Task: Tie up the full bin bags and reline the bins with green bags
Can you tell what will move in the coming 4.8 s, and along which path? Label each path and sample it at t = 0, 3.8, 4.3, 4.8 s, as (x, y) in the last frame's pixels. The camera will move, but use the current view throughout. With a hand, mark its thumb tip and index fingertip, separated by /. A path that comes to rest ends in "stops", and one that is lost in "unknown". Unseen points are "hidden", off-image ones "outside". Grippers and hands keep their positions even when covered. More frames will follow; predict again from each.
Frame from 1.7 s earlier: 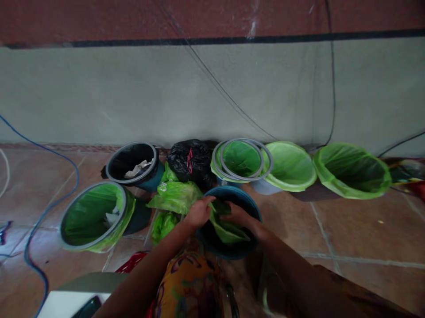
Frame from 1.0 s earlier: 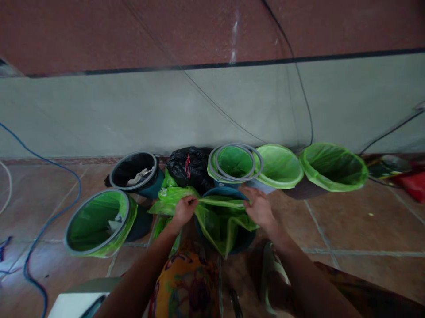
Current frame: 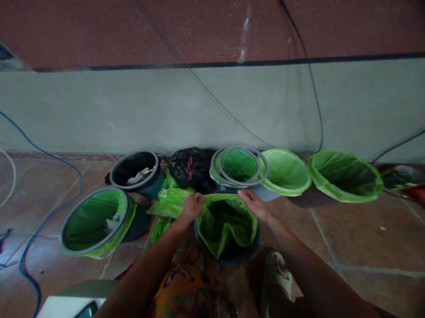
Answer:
green bin liner: (227, 223) (226, 214) stops
right hand: (238, 195)/(238, 196) (253, 209)/(252, 210) (259, 223)/(258, 217) (255, 225)/(253, 222)

